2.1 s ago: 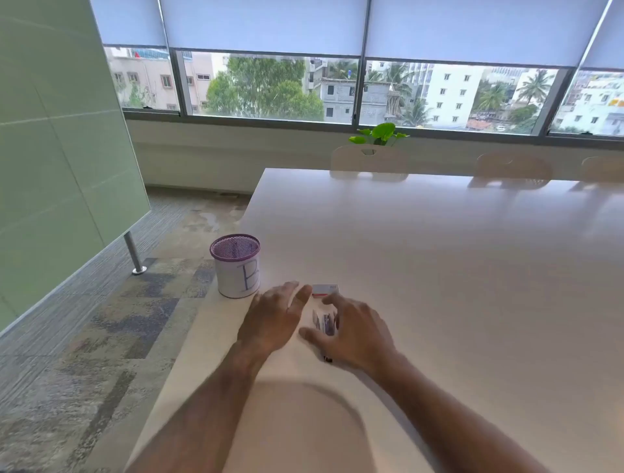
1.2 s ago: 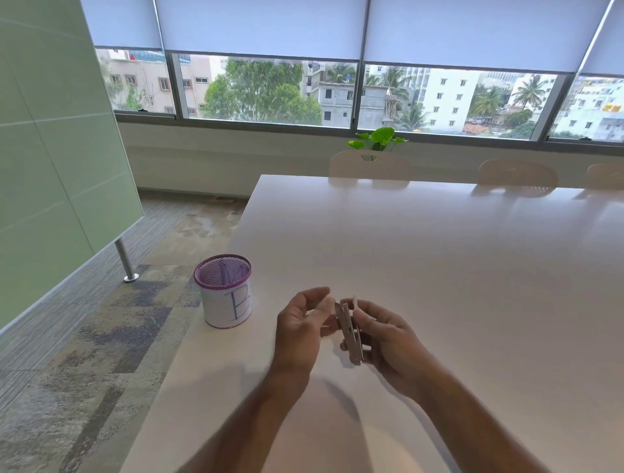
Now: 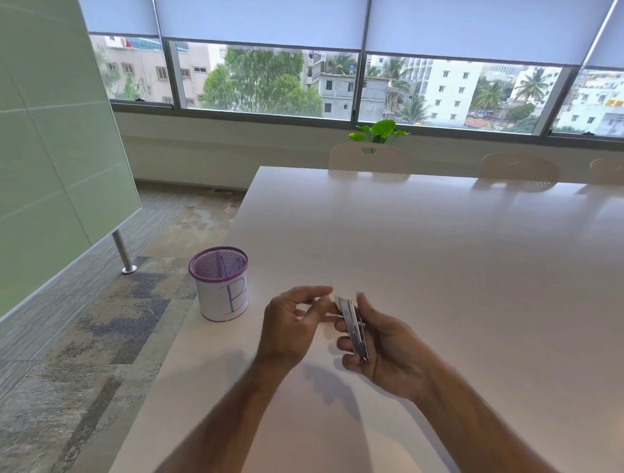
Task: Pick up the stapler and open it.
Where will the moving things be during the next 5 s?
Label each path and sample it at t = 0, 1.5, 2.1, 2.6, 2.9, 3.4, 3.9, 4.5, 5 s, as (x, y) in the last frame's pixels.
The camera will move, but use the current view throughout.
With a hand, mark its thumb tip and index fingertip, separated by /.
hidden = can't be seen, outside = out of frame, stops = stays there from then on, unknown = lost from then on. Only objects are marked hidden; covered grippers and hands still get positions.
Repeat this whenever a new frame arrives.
left hand: (325, 297)/(332, 288) (335, 332)/(301, 291) (335, 331)/(302, 291) (335, 332)/(301, 291) (335, 332)/(301, 292) (333, 332)/(301, 292) (331, 317)/(311, 297) (338, 297)/(343, 297) (338, 296)/(343, 289)
right hand: (356, 295)/(327, 311) (364, 293)/(335, 314) (365, 292)/(334, 312) (362, 293)/(335, 316) (365, 293)/(334, 314) (365, 296)/(326, 312) (340, 313)/(336, 307) (364, 292)/(336, 309) (343, 309)/(341, 312)

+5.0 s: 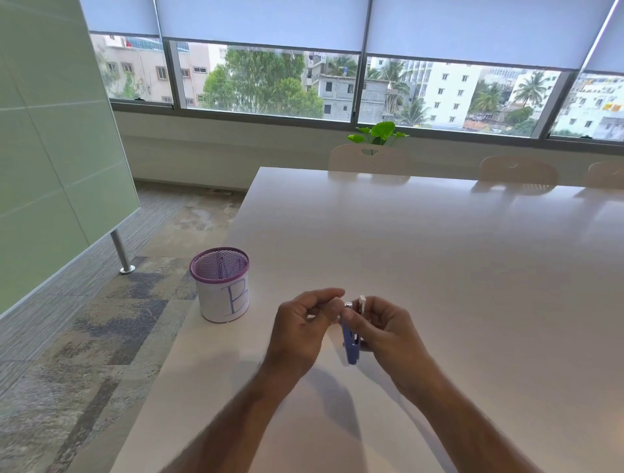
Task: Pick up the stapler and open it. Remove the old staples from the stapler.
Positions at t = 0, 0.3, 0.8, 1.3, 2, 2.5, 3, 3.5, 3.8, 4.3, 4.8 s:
silver metal stapler: (351, 334) (341, 341) (344, 332) (343, 333) (342, 331) (340, 331) (330, 332) (324, 322) (334, 313) (356, 310) (374, 349)
left hand: (341, 298)/(345, 291) (342, 303)/(352, 293) (343, 302)/(355, 318) (337, 300)/(347, 323) (334, 300)/(344, 322) (332, 299)/(344, 321) (302, 285)/(327, 296) (275, 285)/(297, 279) (278, 289)/(290, 276) (318, 318)/(322, 293) (338, 314)/(344, 301)
right hand: (345, 311)/(343, 314) (343, 322)/(351, 318) (346, 322)/(343, 325) (347, 323)/(341, 323) (340, 321)/(337, 321) (339, 319)/(337, 320) (346, 311)/(347, 312) (359, 296)/(363, 283) (371, 293)/(366, 288) (380, 292)/(371, 295) (350, 302)/(337, 316)

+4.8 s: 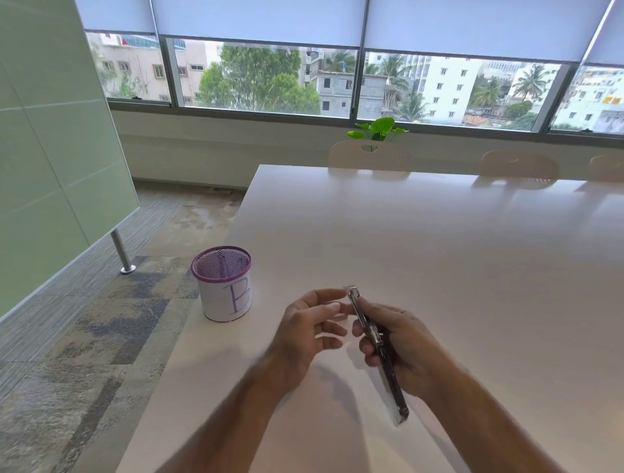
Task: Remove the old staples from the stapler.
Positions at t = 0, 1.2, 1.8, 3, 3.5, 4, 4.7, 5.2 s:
silver metal stapler: (378, 346) (380, 378) (377, 374) (387, 399) (386, 394) (386, 369) (349, 338) (343, 340)
left hand: (341, 311)/(348, 298) (339, 352)/(342, 335) (334, 351)/(338, 334) (343, 362)/(344, 347) (342, 360)/(347, 344) (338, 343)/(341, 328) (322, 331)/(330, 324) (331, 343)/(322, 327)
right hand: (354, 300)/(340, 314) (352, 355)/(338, 368) (365, 355)/(349, 346) (336, 340)/(366, 339) (342, 352)/(361, 338) (353, 333)/(341, 336) (355, 353)/(357, 348) (348, 357)/(352, 348)

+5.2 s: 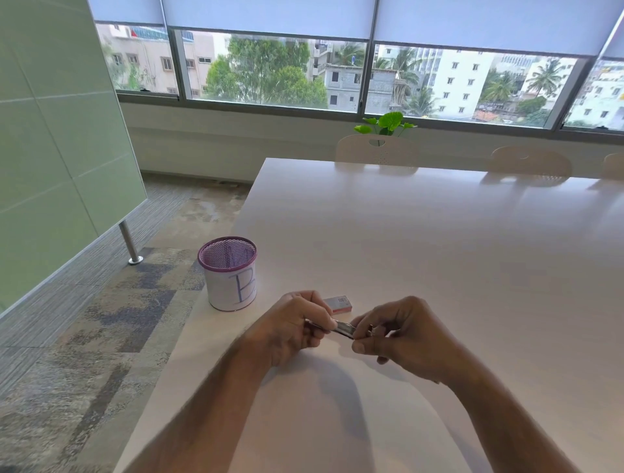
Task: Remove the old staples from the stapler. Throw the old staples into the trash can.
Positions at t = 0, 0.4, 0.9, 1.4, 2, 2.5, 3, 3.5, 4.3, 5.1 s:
silver metal stapler: (346, 331) (347, 333) (354, 338) (360, 335) (324, 311) (316, 312) (337, 324) (373, 328) (352, 354) (352, 354)
short piece of old staples: hidden hidden hidden hidden hidden (313, 329) (297, 320) (282, 311) (289, 306) hidden
left hand: (334, 333)/(326, 318) (338, 338)/(327, 322) (341, 338)/(325, 321) (347, 324)/(329, 315) (282, 282)/(320, 279) (278, 284)/(318, 278) (284, 277)/(323, 281) (242, 268)/(284, 258) (251, 268)/(288, 249) (276, 260)/(292, 254)
right hand: (351, 347)/(355, 339) (348, 349)/(351, 340) (356, 346)/(365, 343) (365, 343)/(365, 334) (344, 342)/(324, 336) (338, 341)/(317, 339) (331, 337)/(338, 328) (372, 337)/(374, 328) (330, 307)/(332, 296) (271, 255)/(273, 254)

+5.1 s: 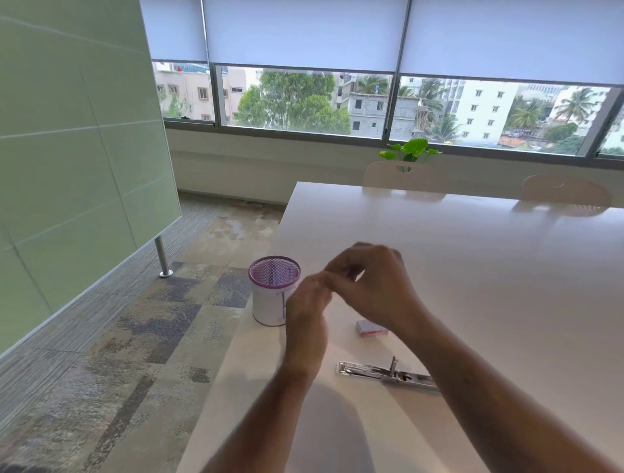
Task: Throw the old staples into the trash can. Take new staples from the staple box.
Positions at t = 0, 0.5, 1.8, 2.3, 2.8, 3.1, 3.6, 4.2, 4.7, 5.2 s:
left hand: (322, 279)/(336, 275) (346, 329)/(343, 320) (346, 329)/(352, 301) (373, 331)/(366, 313) (368, 330)/(366, 312) stops
right hand: (323, 275)/(324, 274) (295, 268)/(288, 269) (380, 335)/(374, 300) (375, 340)/(371, 308) (386, 342)/(383, 328) (389, 334)/(395, 337) (389, 330)/(392, 336) (396, 316)/(397, 329) (391, 318)/(391, 328) (386, 318)/(386, 326)

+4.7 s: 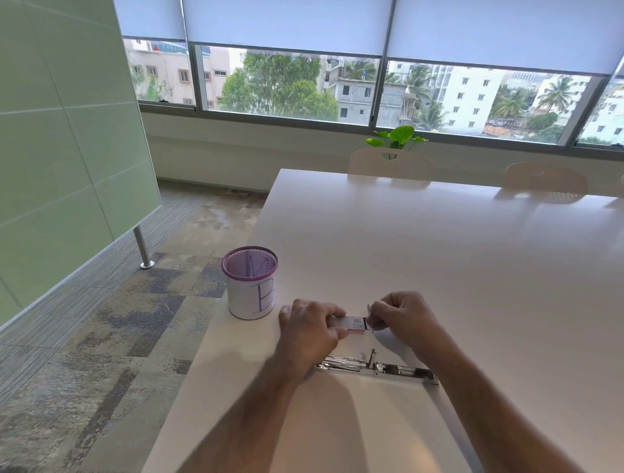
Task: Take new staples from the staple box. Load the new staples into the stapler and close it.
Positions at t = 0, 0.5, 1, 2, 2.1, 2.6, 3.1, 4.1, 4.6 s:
silver metal stapler: (374, 368) (374, 368) (374, 368) (374, 368) (374, 368) (366, 368) (379, 345) (391, 337) (362, 331)
strip of new staples: (370, 310) (363, 309) (365, 295) (364, 313) (365, 318) (366, 343) (398, 307) (394, 300) (374, 329)
left hand: (347, 322)/(345, 302) (348, 322)/(347, 302) (353, 292)/(350, 286) (360, 311)/(361, 302) (355, 359)/(347, 332) (335, 371)/(334, 357) (368, 349)/(367, 327) (396, 349)/(385, 330) (394, 351)/(380, 337)
right hand: (372, 309)/(372, 318) (367, 309)/(367, 317) (366, 295)/(376, 305) (364, 318)/(366, 318) (364, 325)/(367, 328) (368, 349)/(368, 356) (401, 314)/(397, 320) (395, 309)/(399, 311) (378, 333)/(376, 332)

